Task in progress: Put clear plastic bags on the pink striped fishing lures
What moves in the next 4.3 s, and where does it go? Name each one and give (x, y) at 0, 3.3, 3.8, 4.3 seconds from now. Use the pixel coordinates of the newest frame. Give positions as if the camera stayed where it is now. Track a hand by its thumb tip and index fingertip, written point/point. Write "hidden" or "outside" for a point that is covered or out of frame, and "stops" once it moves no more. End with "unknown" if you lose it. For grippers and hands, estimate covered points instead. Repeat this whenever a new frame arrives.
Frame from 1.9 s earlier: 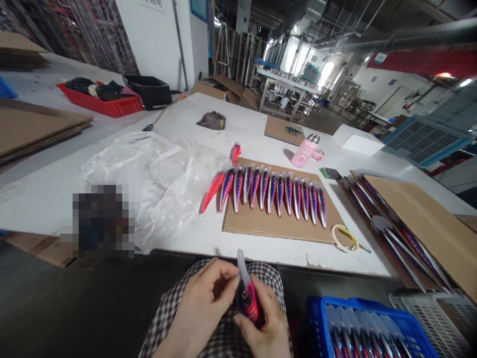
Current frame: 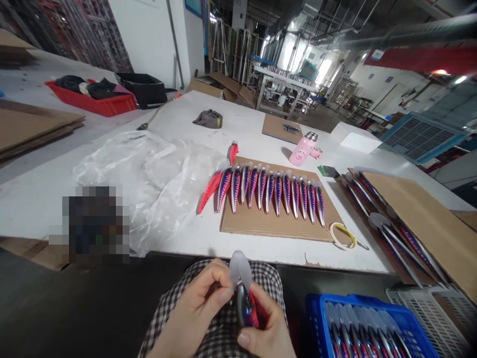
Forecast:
pink striped fishing lure with clear lip: (244, 298) hidden (259, 298) (257, 300)

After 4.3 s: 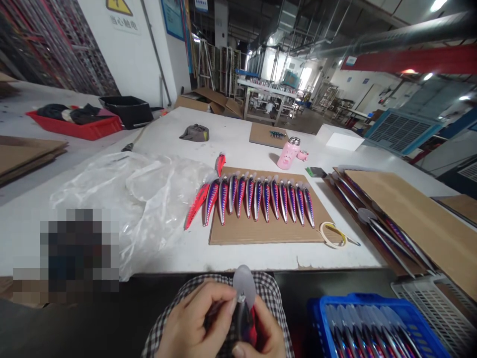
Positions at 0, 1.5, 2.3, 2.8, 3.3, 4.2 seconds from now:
pink striped fishing lure with clear lip: (244, 312) (256, 306) (246, 318) (244, 320) (242, 320) (238, 321)
left hand: (229, 301)/(233, 307) (214, 302)/(218, 310) (228, 303)/(234, 313) unknown
right hand: (238, 352)/(240, 294) (255, 345)/(255, 291) outside/(237, 300) outside/(239, 300) outside/(239, 301) outside/(240, 305)

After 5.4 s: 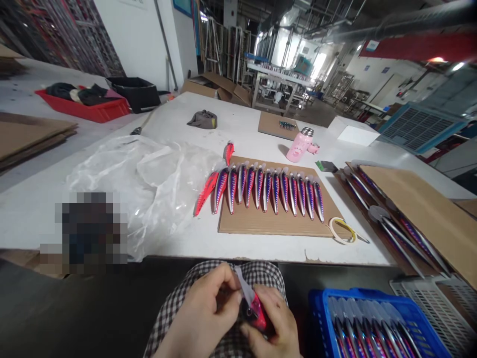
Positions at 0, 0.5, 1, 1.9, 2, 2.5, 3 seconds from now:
pink striped fishing lure with clear lip: (252, 305) (264, 287) (260, 303) (253, 309) (254, 309) (252, 308) (260, 292)
left hand: (235, 295)/(235, 300) (228, 285)/(230, 287) unknown
right hand: (250, 320)/(254, 291) (256, 319)/(264, 280) (248, 337)/(259, 290) (251, 328)/(257, 294) (252, 328)/(258, 295) (250, 327)/(256, 293) (261, 333)/(261, 285)

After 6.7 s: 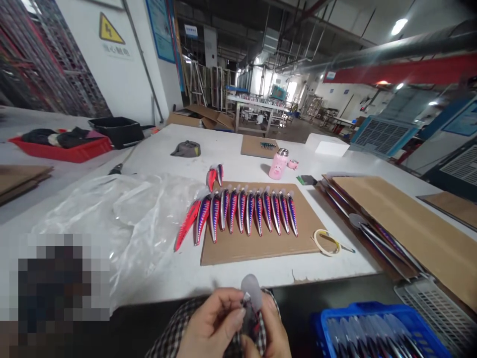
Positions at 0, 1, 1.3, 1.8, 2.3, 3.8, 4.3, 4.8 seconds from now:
pink striped fishing lure with clear lip: (252, 313) (241, 332) (243, 334) (237, 340) (237, 338) (236, 333) (237, 336) (237, 338)
left hand: (245, 307)/(243, 302) (225, 316)/(230, 323) (224, 319)/(227, 326) (225, 320)/(226, 324) (226, 324)/(229, 334) (225, 318)/(227, 313) stops
right hand: (243, 337)/(249, 295) outside/(238, 309) outside/(240, 309) outside/(232, 311) outside/(232, 313) outside/(234, 311) stops

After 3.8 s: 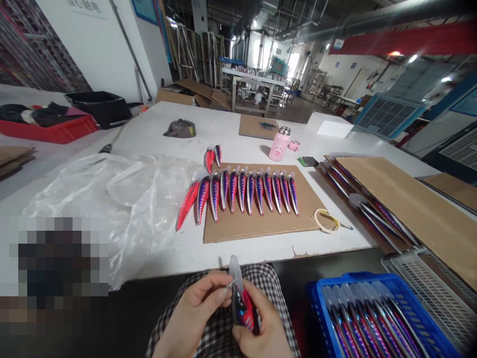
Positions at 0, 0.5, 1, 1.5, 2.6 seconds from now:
left hand: (229, 288)/(231, 284) (229, 288)/(230, 282) (228, 290)/(231, 284) (226, 292)/(229, 288) (226, 293)/(229, 305)

